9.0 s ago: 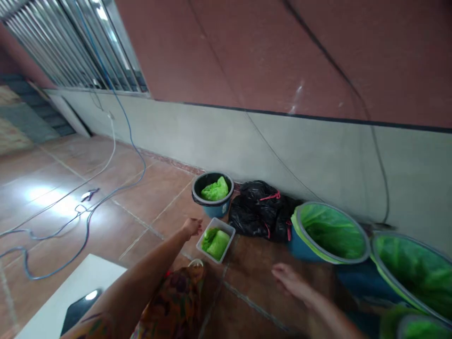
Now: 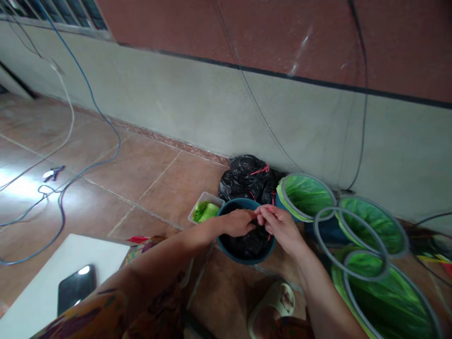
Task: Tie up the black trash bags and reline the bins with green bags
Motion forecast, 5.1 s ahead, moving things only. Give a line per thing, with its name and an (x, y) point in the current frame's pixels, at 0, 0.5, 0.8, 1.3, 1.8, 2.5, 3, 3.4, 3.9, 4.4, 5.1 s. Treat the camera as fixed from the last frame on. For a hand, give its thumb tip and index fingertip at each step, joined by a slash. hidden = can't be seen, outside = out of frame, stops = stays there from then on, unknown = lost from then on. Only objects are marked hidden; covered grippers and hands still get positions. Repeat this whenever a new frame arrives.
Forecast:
left hand: (251, 223)/(258, 221) (245, 198)/(248, 208) (250, 206)/(251, 216) (257, 237)/(259, 242) (261, 214)/(253, 227) (250, 215)/(251, 218) (259, 223)/(263, 224) (258, 216)/(255, 217) (247, 215)/(246, 220) (252, 205)/(251, 213) (258, 217)/(258, 223)
right hand: (261, 208)/(256, 215) (279, 241)/(285, 231) (260, 228)/(262, 242) (261, 210)/(261, 222) (256, 223)/(257, 216) (269, 218)/(264, 220) (264, 222)/(255, 211) (259, 220)/(255, 216) (270, 221)/(266, 224) (265, 211)/(263, 221) (261, 210)/(258, 220)

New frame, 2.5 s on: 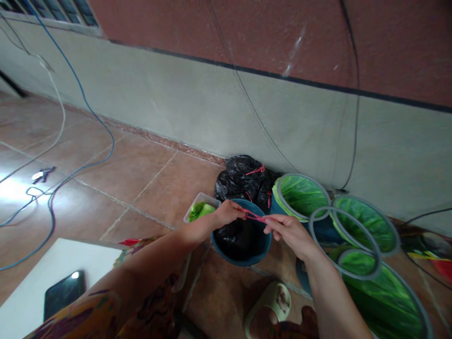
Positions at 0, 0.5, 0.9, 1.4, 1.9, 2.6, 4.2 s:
black drawstring trash bag: (238, 234) (240, 244) (239, 243) stops
left hand: (245, 216)/(247, 219) (255, 225)/(259, 226) (253, 218)/(250, 218) (242, 216)/(242, 221) (248, 207)/(246, 215) (253, 219)/(254, 225) (240, 220)/(238, 224)
right hand: (264, 220)/(260, 222) (259, 224)/(250, 213) (254, 222)/(250, 217) (266, 223)/(261, 225) (260, 213)/(258, 223) (256, 211)/(253, 222) (261, 224)/(258, 227)

